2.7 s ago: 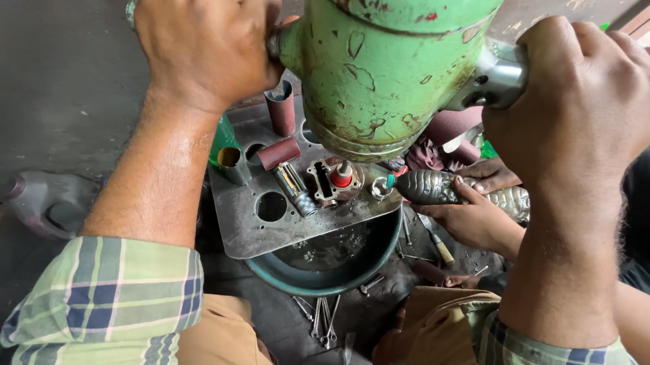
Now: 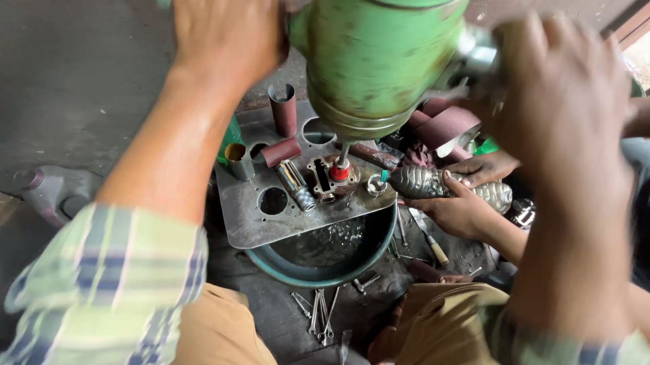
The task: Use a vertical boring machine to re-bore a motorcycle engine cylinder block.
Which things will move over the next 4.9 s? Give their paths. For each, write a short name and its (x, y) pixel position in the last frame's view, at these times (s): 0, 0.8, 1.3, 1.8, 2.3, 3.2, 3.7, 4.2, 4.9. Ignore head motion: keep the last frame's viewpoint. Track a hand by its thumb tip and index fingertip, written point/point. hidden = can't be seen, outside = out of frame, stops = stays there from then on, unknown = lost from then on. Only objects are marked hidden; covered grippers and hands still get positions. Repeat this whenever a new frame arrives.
green boring machine: (374, 61) (406, 34) (428, 15) (428, 15) (428, 15) (449, 10) (244, 35) stops
red honing tool wrapped in sandpaper: (340, 171) hidden hidden (357, 155) (295, 226) (272, 223) stops
dark ribbed bottle with teal cap: hidden (204, 215) (204, 215) (204, 215) (204, 215) (215, 220) (228, 291) (454, 232) (488, 226)
right hand: (455, 102)/(512, 40) (367, 185)/(358, 173) (370, 177)/(375, 169) (371, 144)/(370, 133) (321, 152)/(340, 119) (351, 128)/(350, 121) (312, 252)/(328, 209) (422, 241)/(427, 199) (444, 232)/(436, 198)

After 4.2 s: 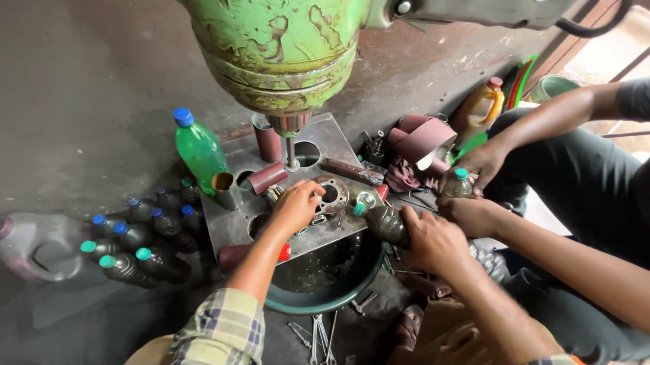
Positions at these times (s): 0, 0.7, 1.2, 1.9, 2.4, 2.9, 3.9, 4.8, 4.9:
dark ribbed bottle with teal cap: (427, 239) (456, 228) (461, 226) (446, 229) (446, 215) (454, 215) (447, 209) (452, 215) (452, 213)
small silver piston: (367, 200) (367, 200) (367, 200) (367, 200) (367, 200) (367, 200) (323, 188) (321, 196) (327, 194)
left hand: (319, 199)/(322, 193) (309, 201)/(310, 203) (311, 198)/(308, 199) (328, 238)/(305, 201) (341, 217)/(323, 183) (316, 192)/(312, 194) (323, 204)/(322, 180) (319, 180)/(319, 183) (324, 187)/(315, 186)
right hand: (407, 254)/(406, 211) (427, 242)/(414, 210) (430, 241)/(420, 214) (419, 242)/(405, 215) (418, 233)/(411, 208) (422, 233)/(415, 209) (411, 229)/(404, 204) (417, 230)/(410, 207) (419, 230)/(412, 209)

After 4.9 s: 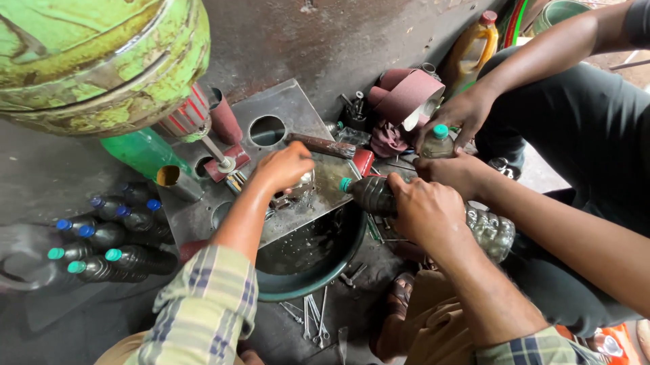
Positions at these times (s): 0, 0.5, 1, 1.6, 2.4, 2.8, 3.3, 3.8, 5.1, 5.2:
dark ribbed bottle with teal cap: (431, 211) (427, 211) (405, 190) (401, 188) (402, 181) (366, 112) hidden hidden hidden hidden
left hand: (306, 166)/(298, 165) (315, 170)/(305, 172) (300, 178)/(302, 154) (306, 187)/(302, 171) (296, 212)/(297, 193) (295, 215)/(297, 207) (305, 215)/(307, 201) (307, 188)/(299, 164) (299, 187)/(288, 178) (293, 193)/(281, 190)
right hand: (407, 211)/(399, 188) (403, 218)/(398, 186) (383, 212)/(399, 164) (383, 211)/(396, 159) (382, 202)/(399, 150) (340, 135)/(370, 85) (355, 84)/(337, 83) (320, 182)/(330, 156) (370, 162)/(373, 149) (365, 165)/(371, 147)

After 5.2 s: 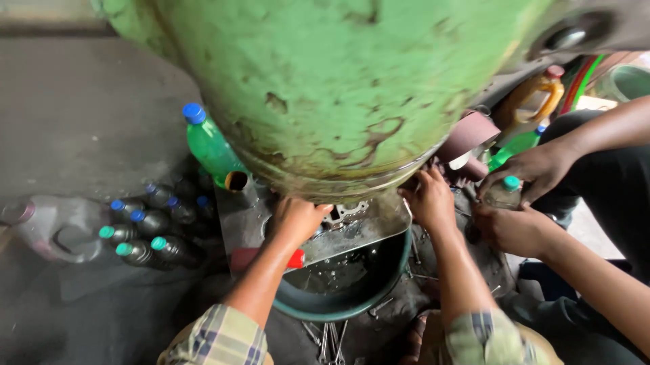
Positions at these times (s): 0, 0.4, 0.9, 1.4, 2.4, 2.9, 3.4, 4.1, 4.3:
red honing tool wrapped in sandpaper: (259, 260) (259, 260) (259, 260) (259, 260) (259, 260) (259, 260) (259, 260) (281, 259) (277, 261)
dark brown wooden stick: hidden (366, 188) (360, 187) (355, 186) (357, 189) (358, 191) (356, 182) (389, 199) (386, 202)
left hand: (330, 207)/(316, 202) (329, 206)/(321, 181) (371, 199)/(354, 170) (366, 200)/(345, 175) (362, 198)/(351, 185) (371, 207)/(357, 184) (366, 198)/(351, 171) (280, 277)/(279, 243) (280, 283)/(275, 244)
right hand: (402, 191)/(410, 175) (375, 192)/(380, 166) (402, 103)/(400, 87) (377, 102)/(371, 83) (373, 148)/(377, 133) (363, 141)/(369, 121) (376, 149)/(380, 139) (388, 230)/(403, 211) (377, 235)/(393, 211)

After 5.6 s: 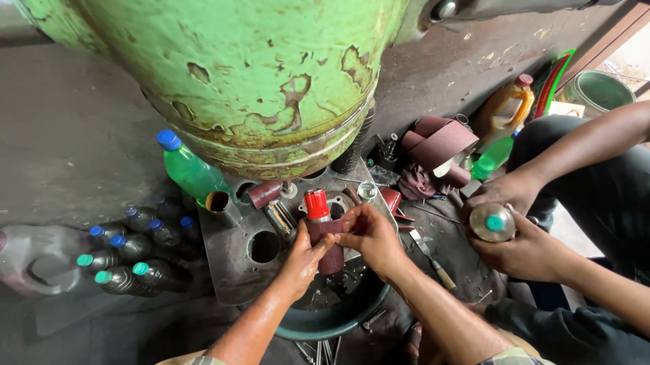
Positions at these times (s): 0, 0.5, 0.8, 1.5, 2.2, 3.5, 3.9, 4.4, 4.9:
red honing tool wrapped in sandpaper: (324, 233) (335, 268) (345, 274) (328, 260) (340, 272) (324, 205) (341, 195) (333, 209) (337, 212)
left hand: (331, 234)/(326, 218) (347, 281)/(351, 245) (361, 287)/(361, 254) (330, 274)/(337, 247) (344, 290)/(352, 264) (340, 210)/(325, 187) (347, 215)/(335, 184) (345, 225)/(337, 196) (350, 229)/(340, 204)
right hand: (336, 239)/(342, 219) (345, 224)/(340, 206) (338, 220)/(351, 231) (358, 251)/(353, 240) (365, 252)/(352, 233) (396, 163)/(403, 156) (349, 188)/(360, 165) (328, 200)/(341, 187) (326, 213)/(341, 189)

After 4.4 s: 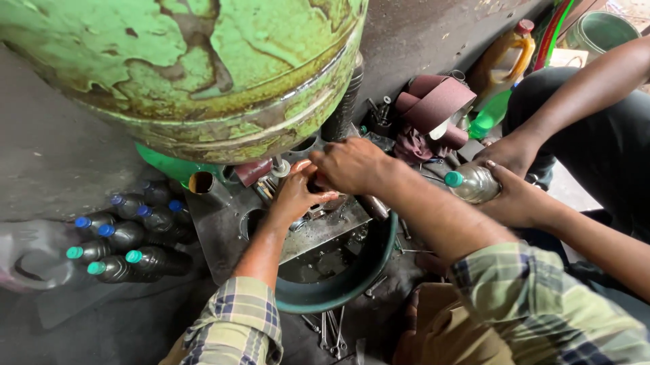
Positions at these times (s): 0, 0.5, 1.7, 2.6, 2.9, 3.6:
green boring machine: (198, 71) (198, 71) (318, 59) (262, 1) (267, 1) (318, 54)
red honing tool wrapped in sandpaper: (321, 182) (326, 185) hidden hidden hidden (305, 199)
left hand: (336, 197)/(326, 168) (341, 202)/(329, 176) (309, 188)/(301, 155) (316, 133)/(286, 101) (326, 118)/(255, 52) (340, 155)/(316, 80)
right hand: (314, 173)/(328, 158) (313, 187)/(329, 160) (313, 165)/(330, 152) (359, 187)/(358, 171) (351, 177)/(356, 170) (439, 202)/(422, 182)

